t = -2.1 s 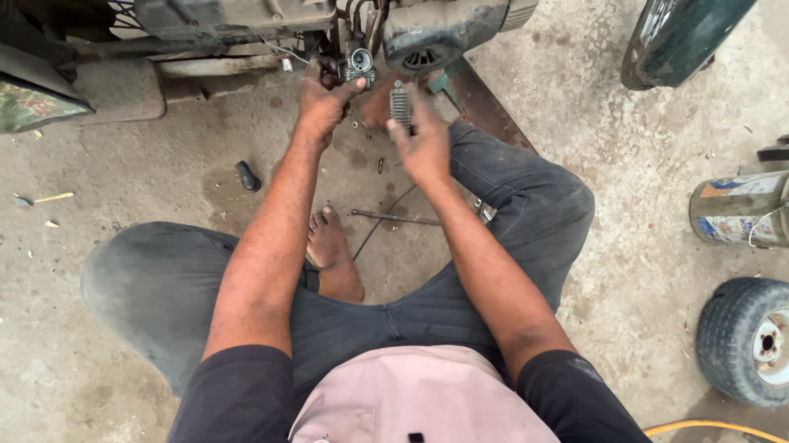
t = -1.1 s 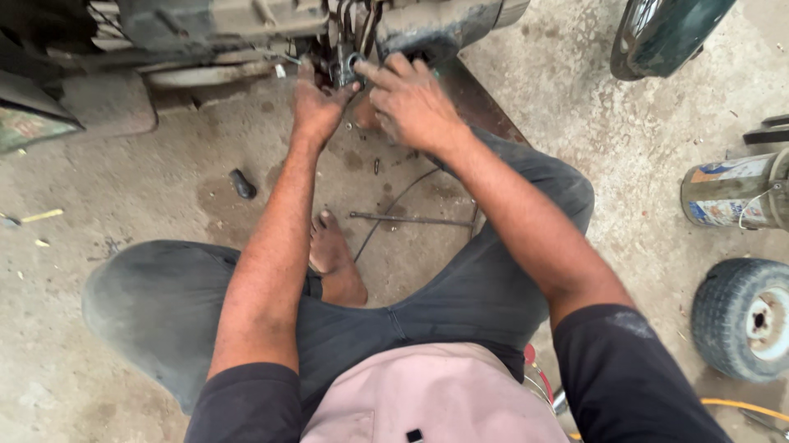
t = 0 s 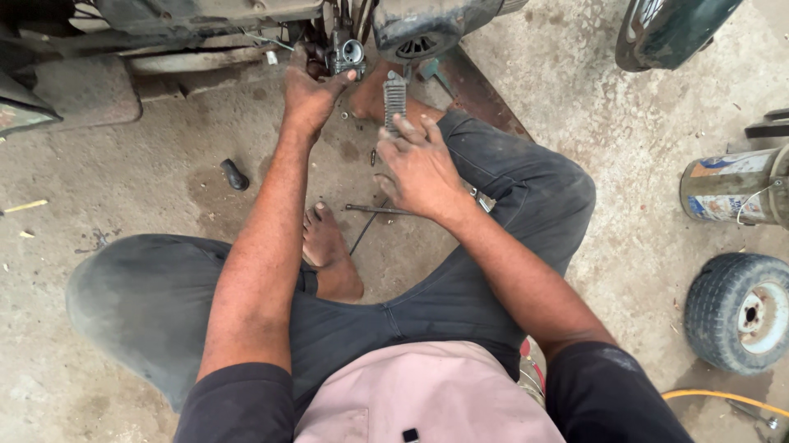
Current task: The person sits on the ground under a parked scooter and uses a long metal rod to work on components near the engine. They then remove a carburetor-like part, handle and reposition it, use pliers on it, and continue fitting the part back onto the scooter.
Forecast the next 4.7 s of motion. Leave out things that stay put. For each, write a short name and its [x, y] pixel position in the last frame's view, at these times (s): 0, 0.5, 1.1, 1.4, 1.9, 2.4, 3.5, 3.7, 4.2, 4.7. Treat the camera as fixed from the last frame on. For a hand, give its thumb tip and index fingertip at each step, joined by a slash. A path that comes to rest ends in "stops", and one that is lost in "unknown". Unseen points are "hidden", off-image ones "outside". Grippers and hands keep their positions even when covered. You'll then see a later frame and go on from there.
left hand: [356, 74]/[311, 43] [353, 75]/[334, 54] [353, 75]/[333, 55] [348, 74]/[329, 61] [342, 72]/[331, 49] [369, 72]/[311, 45] [361, 68]/[346, 43] [360, 76]/[324, 32] [362, 87]/[328, 43] [349, 90]/[349, 70]
right hand: [380, 174]/[386, 141] [339, 47]/[360, 28] [392, 117]/[407, 83] [402, 148]/[407, 120] [386, 170]/[396, 115] [390, 171]/[392, 141] [402, 146]/[403, 133] [404, 147]/[406, 134] [391, 155]/[399, 112] [388, 165]/[399, 106]

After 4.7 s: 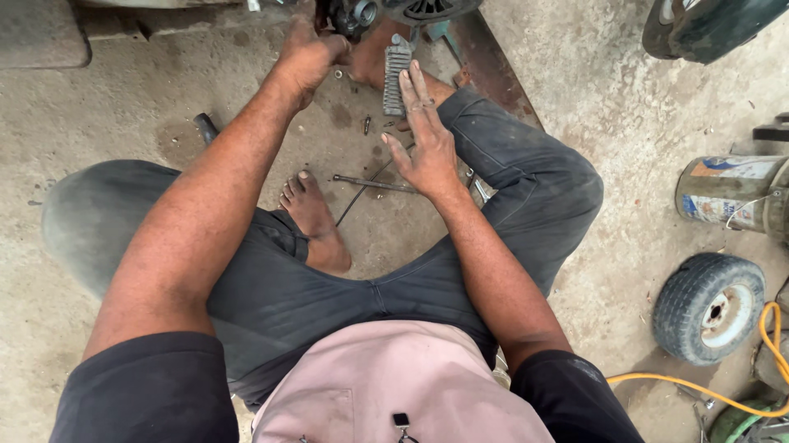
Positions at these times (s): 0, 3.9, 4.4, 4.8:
yellow-handled pliers: hidden [750, 343] [555, 194] [464, 148]
right hand: [384, 140]/[402, 74] [683, 327]/[698, 312] [519, 207]/[538, 182] [451, 179]/[442, 177]

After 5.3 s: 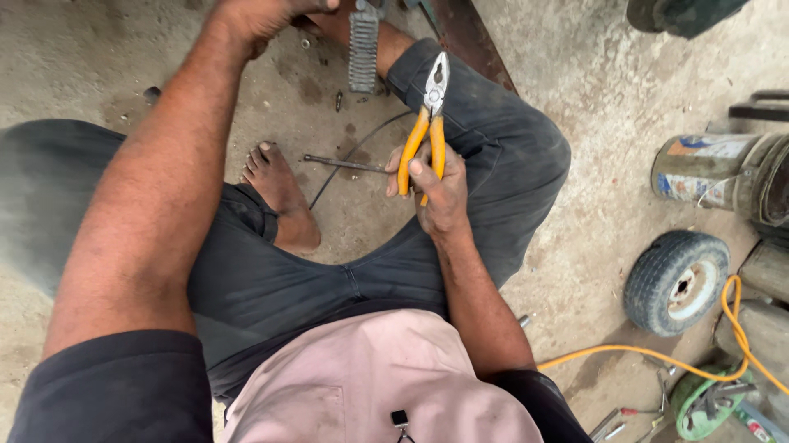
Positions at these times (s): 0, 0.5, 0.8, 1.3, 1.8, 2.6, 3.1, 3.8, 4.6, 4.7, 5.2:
yellow-handled pliers: [432, 121] [301, 27] [303, 17] [294, 9] [321, 10] [326, 33] [330, 167] stops
left hand: [335, 8]/[330, 4] outside outside outside outside outside [323, 4]/outside outside outside outside outside
right hand: [415, 163]/[411, 165] [327, 105]/[271, 37] [313, 88]/[270, 18] [307, 62]/[267, 12] [347, 54]/[301, 39] [351, 91]/[318, 83] [319, 88]/[339, 87] [298, 13]/outside [281, 1]/outside [281, 3]/outside [288, 3]/outside

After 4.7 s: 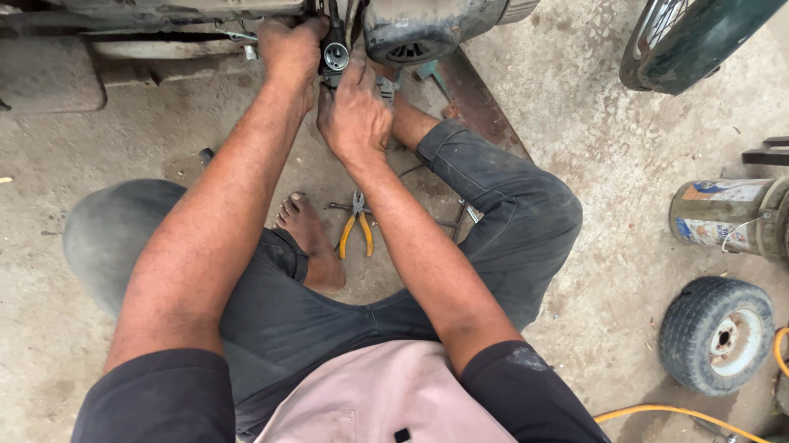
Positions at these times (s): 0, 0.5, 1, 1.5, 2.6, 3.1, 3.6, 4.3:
left hand: [324, 20]/[323, 20] [332, 19]/[326, 22] [331, 25]/[324, 37] [327, 27]/[324, 24] [328, 25]/[330, 25] [328, 17]/[328, 17] [331, 18]/[328, 20] [327, 26]/[327, 24]
right hand: [323, 90]/[362, 50] [328, 90]/[362, 57] [339, 91]/[363, 52] [337, 82]/[362, 46] [336, 93]/[374, 53] [335, 95]/[376, 61] [335, 93]/[375, 54] [336, 93]/[374, 54]

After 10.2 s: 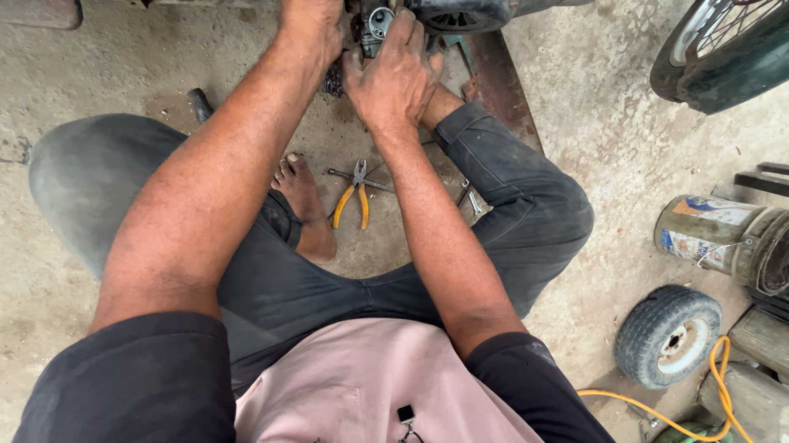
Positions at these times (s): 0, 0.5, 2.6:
right hand: [352, 54]/[402, 13] [351, 53]/[407, 11] [389, 121]/[393, 82]

